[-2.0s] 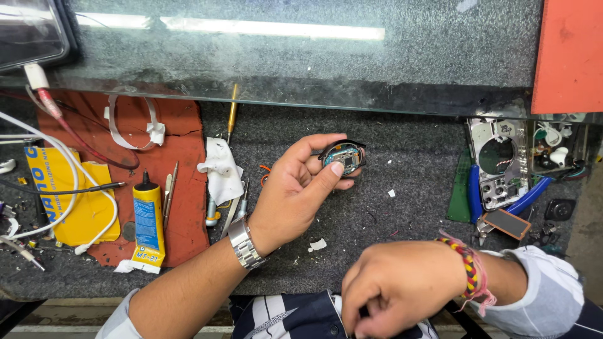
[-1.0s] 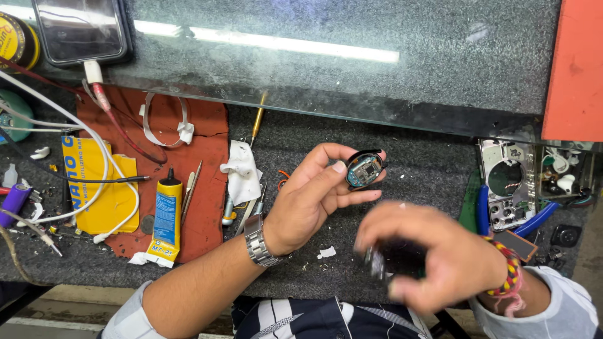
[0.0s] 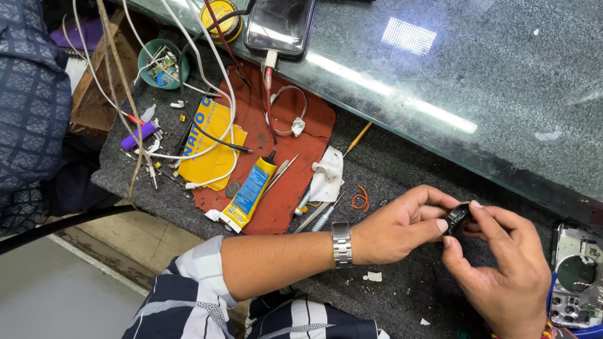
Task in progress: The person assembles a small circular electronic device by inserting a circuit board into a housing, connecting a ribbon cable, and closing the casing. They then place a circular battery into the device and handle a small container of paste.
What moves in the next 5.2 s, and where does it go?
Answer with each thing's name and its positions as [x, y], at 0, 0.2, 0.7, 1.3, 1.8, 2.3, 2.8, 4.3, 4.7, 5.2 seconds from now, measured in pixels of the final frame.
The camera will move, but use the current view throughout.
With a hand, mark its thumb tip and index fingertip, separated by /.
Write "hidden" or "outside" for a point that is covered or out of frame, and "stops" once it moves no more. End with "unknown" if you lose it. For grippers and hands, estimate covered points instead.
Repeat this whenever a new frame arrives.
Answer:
round black smartwatch body with circuit board: [455, 219] [454, 217] [450, 219] [447, 230] [437, 232] [428, 239] [433, 231] [425, 240] [431, 250] [432, 253]
round black smartwatch back cover: [459, 221] [458, 219] [453, 219] [449, 229] [437, 232] [430, 237] [437, 229] [430, 242] [434, 252] [436, 256]
left hand: [441, 224]/[455, 207] [443, 224]/[455, 207] [443, 222]/[457, 207] [429, 233]/[450, 219] [425, 225]/[441, 212] [413, 216]/[423, 219] [423, 244]/[437, 211] [412, 262]/[447, 218] [413, 269]/[449, 229] [409, 271]/[445, 235]
right hand: [450, 238]/[474, 206] [448, 239]/[474, 207] [448, 235]/[469, 205] [447, 248]/[463, 229] [448, 247]/[457, 219] [433, 258]/[447, 232] [438, 254]/[460, 236] [428, 267]/[450, 230] [424, 277]/[458, 240] [426, 281]/[462, 246]

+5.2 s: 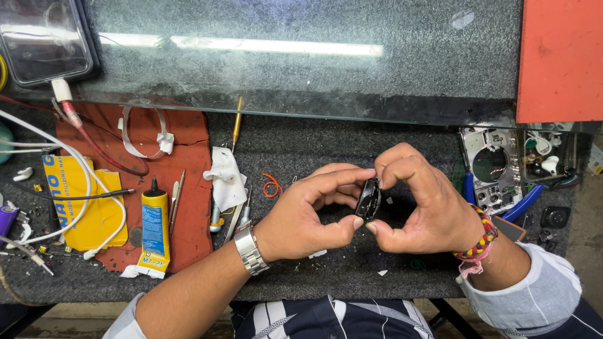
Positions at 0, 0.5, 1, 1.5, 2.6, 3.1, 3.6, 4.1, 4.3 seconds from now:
round black smartwatch body with circuit board: [367, 199] [365, 188] [362, 183] [362, 190] [359, 193] [361, 184] [363, 183] [360, 195] [359, 197]
round black smartwatch back cover: [371, 200] [369, 190] [363, 185] [362, 191] [360, 193] [363, 186] [366, 185] [363, 197] [364, 199]
left hand: [353, 226]/[372, 175] [351, 212]/[364, 171] [353, 205]/[361, 172] [352, 208]/[359, 177] [353, 204]/[360, 178] [346, 191]/[360, 176] [345, 197]/[361, 157] [354, 219]/[372, 171] [354, 220]/[373, 175]
right hand: [373, 225]/[386, 182] [368, 211]/[380, 170] [375, 194]/[378, 170] [373, 198]/[369, 179] [364, 203]/[362, 184] [370, 191]/[371, 170] [355, 207]/[382, 177] [359, 217]/[377, 184] [358, 218]/[379, 188]

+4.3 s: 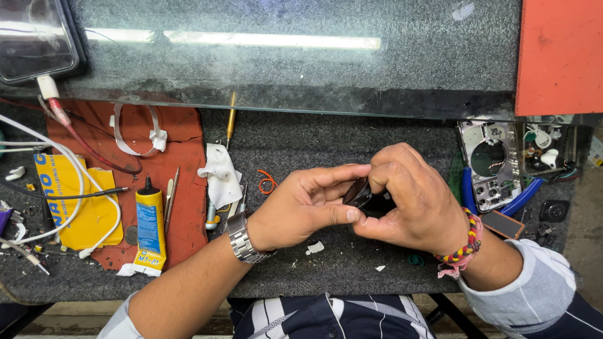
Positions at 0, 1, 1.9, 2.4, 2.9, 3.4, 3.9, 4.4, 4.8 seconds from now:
round black smartwatch body with circuit board: [356, 192] [355, 185] [348, 171] [350, 173] [353, 176] [342, 161] [358, 170] stops
round black smartwatch back cover: [361, 195] [360, 188] [380, 180] [395, 178] [405, 177] [431, 164] [377, 172] [367, 175] [365, 175]
left hand: [351, 216]/[370, 170] [349, 201]/[366, 160] [328, 167]/[359, 145] [327, 166]/[361, 151] [331, 169]/[364, 154] [319, 159]/[349, 134] [336, 177]/[360, 143] [347, 195]/[360, 144] [347, 193]/[358, 144]
right hand: [355, 213]/[376, 184] [356, 203]/[374, 171] [371, 209]/[395, 161] [398, 208]/[405, 154] [421, 196]/[409, 150] [442, 190]/[436, 138] [371, 203]/[385, 153] [364, 205]/[376, 154] [362, 205]/[371, 158]

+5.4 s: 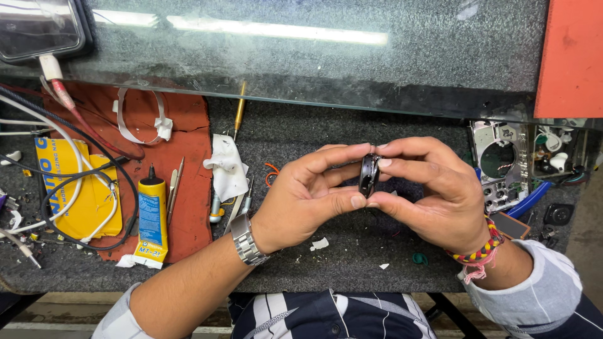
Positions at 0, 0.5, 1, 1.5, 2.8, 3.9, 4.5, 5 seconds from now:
round black smartwatch body with circuit board: [367, 176] [368, 181] [365, 178] [356, 179] [368, 197] [370, 198] [369, 198] [372, 205]
round black smartwatch back cover: [372, 177] [373, 182] [369, 179] [357, 181] [369, 198] [370, 200] [370, 200] [373, 206]
left hand: [359, 200]/[368, 148] [359, 207]/[372, 152] [354, 201]/[367, 159] [344, 195]/[355, 165] [354, 207]/[365, 185] [352, 205]/[368, 183] [357, 206]/[368, 183] [361, 212]/[369, 194]
right hand: [374, 200]/[382, 165] [373, 205]/[385, 170] [370, 204]/[376, 170] [361, 199]/[376, 165] [370, 208]/[378, 185] [381, 210]/[384, 185] [379, 209]/[383, 183] [371, 214]/[375, 189]

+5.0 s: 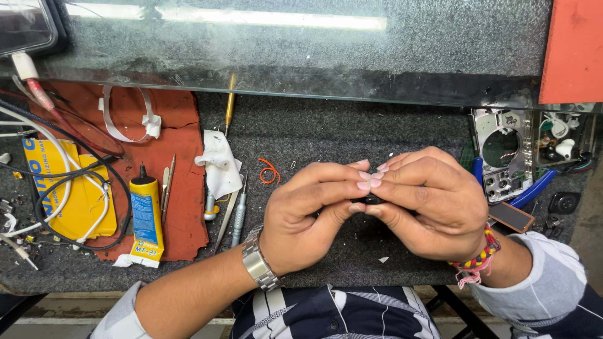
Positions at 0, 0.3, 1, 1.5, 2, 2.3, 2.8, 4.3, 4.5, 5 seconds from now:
round black smartwatch body with circuit board: [370, 199] [361, 191] [366, 184] [367, 162] [363, 175] [359, 165] [363, 163] [363, 185] stops
round black smartwatch back cover: [371, 200] [361, 193] [366, 186] [369, 162] hidden hidden hidden hidden hidden hidden
left hand: [359, 206]/[367, 188] [351, 197]/[354, 181] [355, 196]/[366, 171] [344, 175]/[360, 132] [350, 183]/[351, 169] [346, 172]/[342, 166] [343, 171]/[353, 157] [355, 186]/[357, 182] stops
right hand: [370, 208]/[374, 182] [366, 204]/[375, 175] [376, 197]/[378, 175] [394, 148]/[383, 138] [383, 165]/[367, 174] [377, 184]/[372, 143] [378, 181]/[374, 140] [353, 207]/[370, 158] stops

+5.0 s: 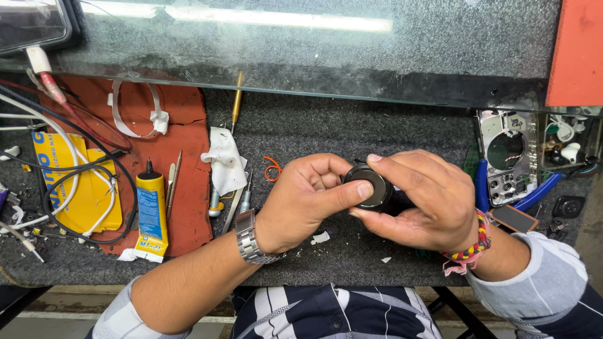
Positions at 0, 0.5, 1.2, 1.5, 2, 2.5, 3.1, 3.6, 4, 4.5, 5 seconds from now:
round black smartwatch body with circuit board: [367, 186] [368, 186] [368, 186] [360, 169] [375, 171] [371, 150] [381, 149] [393, 123] [395, 134] [385, 156] [375, 176]
round black smartwatch back cover: hidden hidden hidden hidden hidden hidden [381, 150] [393, 123] [398, 133] [385, 159] [375, 178]
left hand: [360, 188]/[360, 185] [360, 188]/[360, 185] [361, 186]/[358, 184] [355, 169]/[353, 168] [350, 167]/[368, 170] [332, 150]/[353, 159] [363, 157]/[368, 144] [383, 133]/[386, 119] [389, 155]/[390, 134] [359, 166]/[371, 146] [359, 194]/[363, 163]
right hand: [358, 209]/[375, 160] [359, 209]/[375, 160] [362, 207]/[375, 159] [354, 190]/[362, 142] [363, 187]/[368, 142] [370, 168]/[369, 131] [383, 167]/[377, 137] [394, 150]/[397, 97] [396, 159]/[399, 107] [396, 170]/[402, 137] [390, 188]/[389, 166]

